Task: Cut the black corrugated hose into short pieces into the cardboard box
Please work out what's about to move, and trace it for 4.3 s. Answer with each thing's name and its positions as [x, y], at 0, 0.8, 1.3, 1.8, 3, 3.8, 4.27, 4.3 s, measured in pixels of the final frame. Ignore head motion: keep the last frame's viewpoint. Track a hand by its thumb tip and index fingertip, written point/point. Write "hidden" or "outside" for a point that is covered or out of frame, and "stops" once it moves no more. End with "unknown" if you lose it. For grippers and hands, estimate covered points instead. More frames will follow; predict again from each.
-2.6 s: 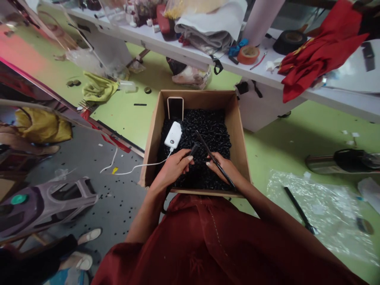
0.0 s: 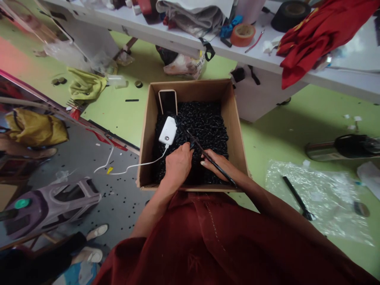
large black scissors: [210, 158] [207, 158] [212, 150] [210, 156] [208, 158] stops
black corrugated hose bundle: [180, 165] [178, 167] [177, 166] [174, 171] [177, 164] stops
left hand: [191, 150]/[189, 147] [190, 153]/[187, 153] [191, 153]/[189, 154] [188, 147]/[193, 149] [190, 148]/[193, 140] [193, 152]/[196, 151] [190, 155]/[192, 148] [190, 155]/[192, 148]
right hand: [202, 163]/[201, 159] [205, 163]/[203, 162] [206, 156]/[206, 152] [202, 161]/[202, 150] [200, 165]/[200, 151] [206, 163]/[204, 159] [209, 163]/[206, 161] [209, 163]/[206, 161]

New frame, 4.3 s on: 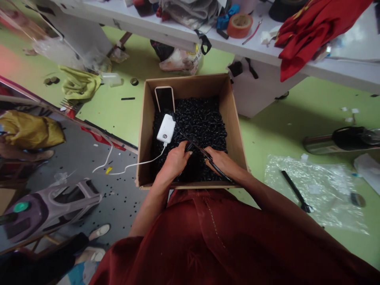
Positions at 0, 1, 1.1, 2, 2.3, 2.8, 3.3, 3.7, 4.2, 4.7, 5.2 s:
large black scissors: [208, 157] [207, 151] [209, 148] [208, 154] [208, 153] [208, 154] [207, 154] [207, 153] [213, 145] [209, 149] [210, 155]
black corrugated hose bundle: [178, 163] [174, 165] [174, 165] [173, 160] [175, 161] [176, 161] [175, 163] [175, 162] [170, 162] [173, 158] [176, 159]
left hand: [189, 153]/[190, 145] [188, 148]/[190, 145] [189, 147]/[192, 145] [187, 143]/[189, 136] [191, 145]/[193, 139] [192, 147]/[196, 141] [189, 147]/[193, 148] [189, 148]/[190, 143] [187, 146]/[190, 138] [189, 136]/[192, 137] [194, 139]/[194, 143]
right hand: [208, 160]/[205, 158] [205, 155]/[203, 151] [205, 153]/[203, 148] [199, 161]/[199, 147] [199, 161]/[199, 147] [201, 159]/[200, 151] [206, 159]/[203, 156] [206, 157]/[203, 155] [205, 151]/[205, 143] [201, 159]/[202, 143] [200, 160]/[201, 144]

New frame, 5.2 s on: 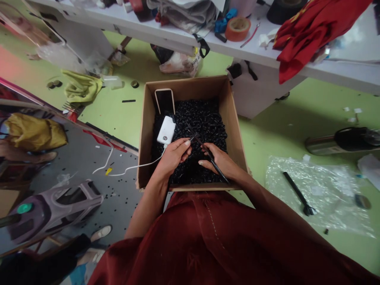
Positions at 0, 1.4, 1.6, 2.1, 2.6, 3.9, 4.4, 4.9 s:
left hand: [193, 142]/[193, 145] [192, 145]/[192, 151] [192, 145]/[192, 151] [190, 145]/[191, 150] [191, 152]/[196, 144] [186, 144]/[189, 139] [189, 145]/[192, 140] [190, 147]/[195, 142]
right hand: [199, 163]/[201, 146] [208, 159]/[204, 156] [208, 159]/[205, 156] [208, 159]/[204, 156] [206, 155]/[205, 151] [201, 160]/[203, 146] stops

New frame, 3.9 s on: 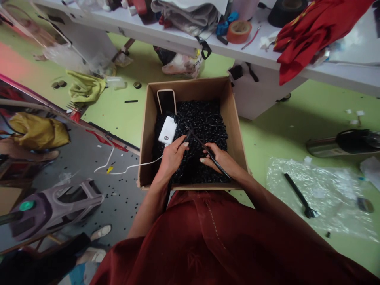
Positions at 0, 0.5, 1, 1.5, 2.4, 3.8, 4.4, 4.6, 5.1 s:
black corrugated hose bundle: [175, 161] [177, 161] [178, 161] [177, 163] [176, 169] [178, 161] stops
left hand: [187, 144]/[190, 138] [190, 145]/[193, 140] [191, 147]/[196, 142] [191, 147]/[195, 146] [190, 149]/[195, 143] [190, 145]/[191, 140] [190, 147]/[191, 141] [190, 147]/[190, 142] [191, 148]/[194, 142]
right hand: [202, 160]/[203, 146] [201, 162]/[202, 147] [201, 162]/[202, 148] [205, 159]/[203, 156] [207, 155]/[206, 151] [202, 160]/[202, 145] [205, 156]/[206, 154] [206, 157]/[207, 156] [205, 154]/[207, 151]

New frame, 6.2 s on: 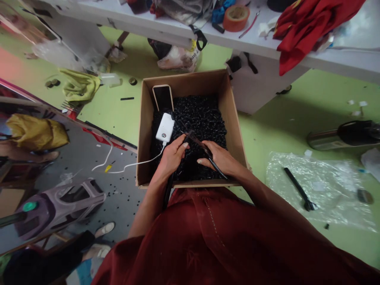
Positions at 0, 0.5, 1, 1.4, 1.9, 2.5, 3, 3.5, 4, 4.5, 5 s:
right hand: [199, 160]/[199, 144] [200, 160]/[198, 143] [202, 157]/[200, 148] [205, 157]/[204, 154] [206, 156]/[205, 155] [204, 152]/[203, 143] [200, 158]/[201, 141] [199, 161]/[199, 144] [205, 156]/[202, 152] [206, 155]/[205, 154] [206, 151]/[205, 147]

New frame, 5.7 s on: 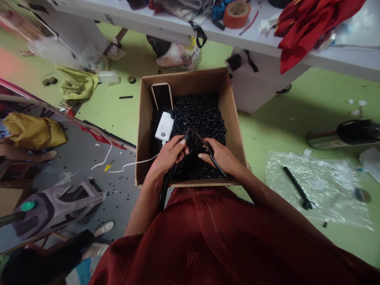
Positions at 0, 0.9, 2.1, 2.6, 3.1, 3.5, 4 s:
left hand: [186, 141]/[190, 137] [188, 144]/[192, 137] [185, 144]/[187, 141] [185, 139]/[188, 140] [189, 141]/[191, 142] [190, 142]/[193, 143] [192, 144]/[194, 147]
right hand: [200, 155]/[201, 141] [203, 155]/[202, 151] [205, 150]/[204, 145] [201, 154]/[201, 140] [199, 157]/[199, 142] [199, 158]/[199, 143] [203, 156]/[200, 150]

